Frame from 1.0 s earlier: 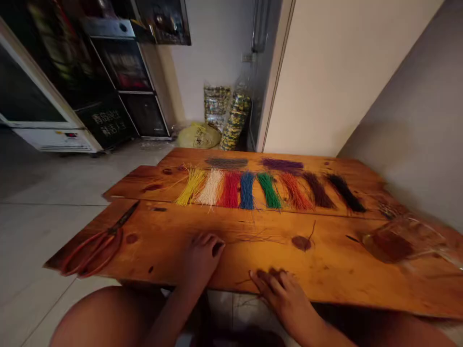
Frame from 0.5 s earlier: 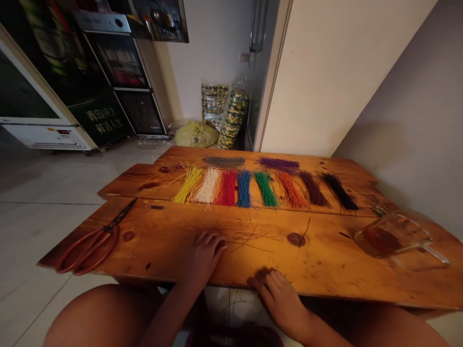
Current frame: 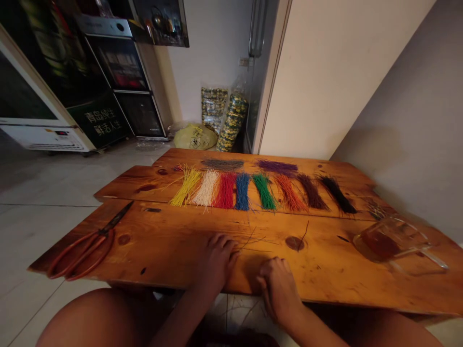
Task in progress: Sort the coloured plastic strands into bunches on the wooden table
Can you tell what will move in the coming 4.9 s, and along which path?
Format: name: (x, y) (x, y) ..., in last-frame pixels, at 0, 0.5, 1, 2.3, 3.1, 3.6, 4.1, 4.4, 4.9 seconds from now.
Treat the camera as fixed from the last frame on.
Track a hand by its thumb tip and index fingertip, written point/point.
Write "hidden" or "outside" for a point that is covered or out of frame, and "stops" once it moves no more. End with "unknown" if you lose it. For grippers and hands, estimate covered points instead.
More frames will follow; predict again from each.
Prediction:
small bunch of thin brownish strands: (246, 242) (248, 243) (243, 242) (235, 232) (242, 233) (255, 232) (255, 232) (256, 228) (259, 225)
left hand: (238, 252)/(238, 247) (235, 252)/(235, 249) (229, 243)/(230, 245) (216, 233)/(218, 231) (227, 237)/(231, 234) (242, 235)/(244, 235) (242, 230)/(243, 230) (240, 229)/(248, 229) (253, 228)/(253, 234)
right hand: (263, 276)/(258, 278) (266, 255)/(265, 258) (259, 250)/(256, 245) (258, 237)/(257, 240) (269, 225)/(269, 227) (273, 232)/(271, 236) (280, 229)/(278, 234) (272, 220)/(268, 224) (253, 224)/(259, 234)

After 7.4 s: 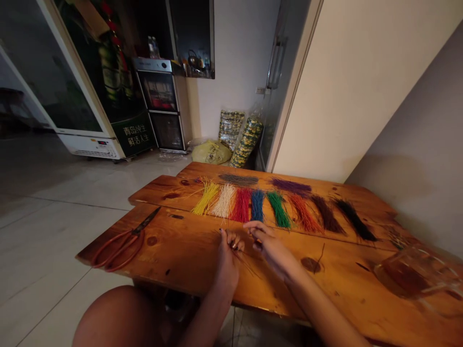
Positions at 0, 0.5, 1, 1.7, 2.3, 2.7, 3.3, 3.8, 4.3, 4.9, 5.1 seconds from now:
small bunch of thin brownish strands: (237, 250) (229, 247) (232, 251) (237, 252) (240, 254) (241, 253) (240, 251) (242, 250) (239, 255) (231, 253) (225, 248)
single grey strand: hidden hidden hidden hidden hidden hidden hidden hidden (253, 253) (264, 220) (254, 179)
left hand: (224, 226)/(229, 244) (222, 232)/(225, 236) (227, 229)/(229, 236) (232, 230)/(233, 235) (230, 231)/(235, 227) (232, 232)/(235, 230) (237, 233)/(238, 235) (238, 232)/(239, 232) (235, 231)/(238, 226) (224, 229)/(226, 228) (217, 227)/(219, 222)
right hand: (251, 228)/(245, 229) (239, 257)/(233, 257) (243, 263)/(244, 275) (258, 271)/(261, 282) (277, 261)/(281, 275) (256, 262)/(251, 267) (245, 258)/(245, 260) (249, 255)/(248, 261) (255, 251)/(259, 260) (267, 220)/(267, 223) (259, 181)/(259, 180)

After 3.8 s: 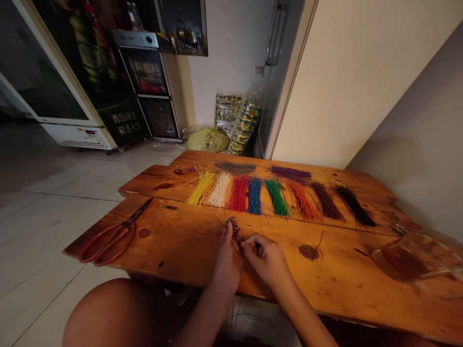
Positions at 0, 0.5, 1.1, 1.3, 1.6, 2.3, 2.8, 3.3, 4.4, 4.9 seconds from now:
small bunch of thin brownish strands: (237, 241) (234, 247) (226, 244) (218, 240) (211, 235) (224, 242) (236, 250) (238, 247) (234, 248) (235, 253)
single grey strand: hidden (248, 244) (261, 209) (250, 166) hidden hidden hidden hidden hidden hidden
left hand: (232, 222)/(234, 222) (230, 221)/(233, 217) (218, 220)/(219, 219) (210, 218)/(212, 213) (200, 215)/(201, 200) (216, 219)/(219, 202) (228, 222)/(233, 208) (231, 225)/(239, 215) (228, 218)/(231, 211) (224, 225)/(233, 235)
right hand: (245, 246)/(243, 252) (251, 242)/(255, 251) (264, 210)/(264, 212) (256, 168)/(256, 167) (219, 198)/(217, 192) (233, 252)/(232, 251) (246, 257)/(248, 260) (246, 257)/(244, 257) (307, 216)/(300, 214) (255, 256)/(242, 251)

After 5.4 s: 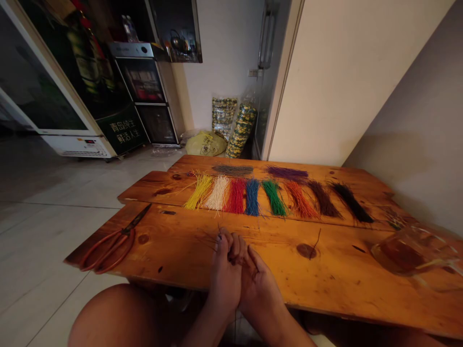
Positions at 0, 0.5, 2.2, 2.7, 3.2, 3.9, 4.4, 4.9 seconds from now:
small bunch of thin brownish strands: (237, 254) (256, 252) (255, 254) (256, 263) (284, 261) (316, 206) hidden hidden
single bent brown strand: (317, 242) (317, 242) (317, 242) (317, 242) (317, 242) (317, 242) (316, 277) (308, 275)
left hand: (223, 232)/(229, 256) (269, 246)/(258, 269) (251, 240)/(264, 247) (255, 258)/(258, 262) (222, 228)/(224, 226) (207, 235)/(206, 233) (216, 246)/(213, 244) (209, 244)/(206, 242)
right hand: (242, 257)/(232, 247) (261, 246)/(247, 242) (257, 242)/(262, 266) (258, 268)/(258, 280) (286, 256)/(287, 272) (318, 214)/(312, 214) (333, 325)/(316, 290) (333, 319)/(313, 301)

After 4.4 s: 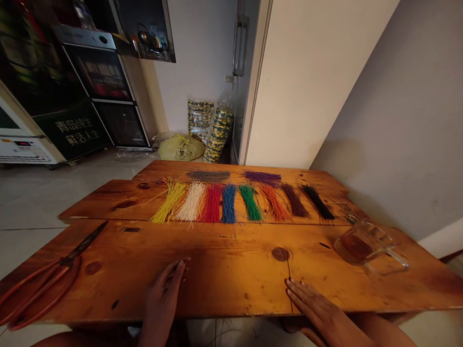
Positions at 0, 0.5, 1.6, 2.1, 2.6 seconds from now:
single bent brown strand: (290, 281) (282, 281) (295, 292) (319, 270) (334, 197)
left hand: (185, 266)/(184, 262) (178, 264)/(176, 261) (176, 263)/(179, 262) (175, 263)/(180, 260) (177, 258)/(174, 249)
right hand: (306, 328)/(290, 295) (305, 323)/(287, 308) (333, 337)/(312, 305) (321, 276)/(318, 276) (333, 198)/(331, 198)

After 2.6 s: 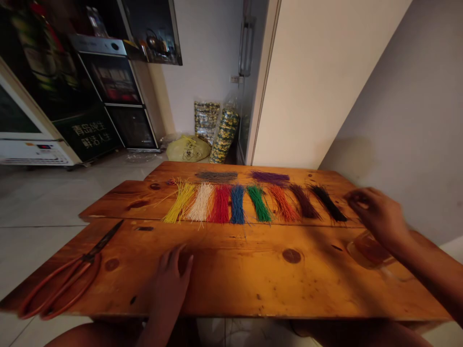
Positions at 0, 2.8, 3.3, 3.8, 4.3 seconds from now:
left hand: (190, 257)/(186, 248) (216, 290)/(226, 268) (229, 289)/(238, 265) (243, 256)/(251, 244) (240, 244)/(243, 235)
right hand: (347, 199)/(344, 199) (255, 316)/(248, 295) (255, 287)/(254, 258) (260, 284)/(253, 263) (255, 221)/(254, 214)

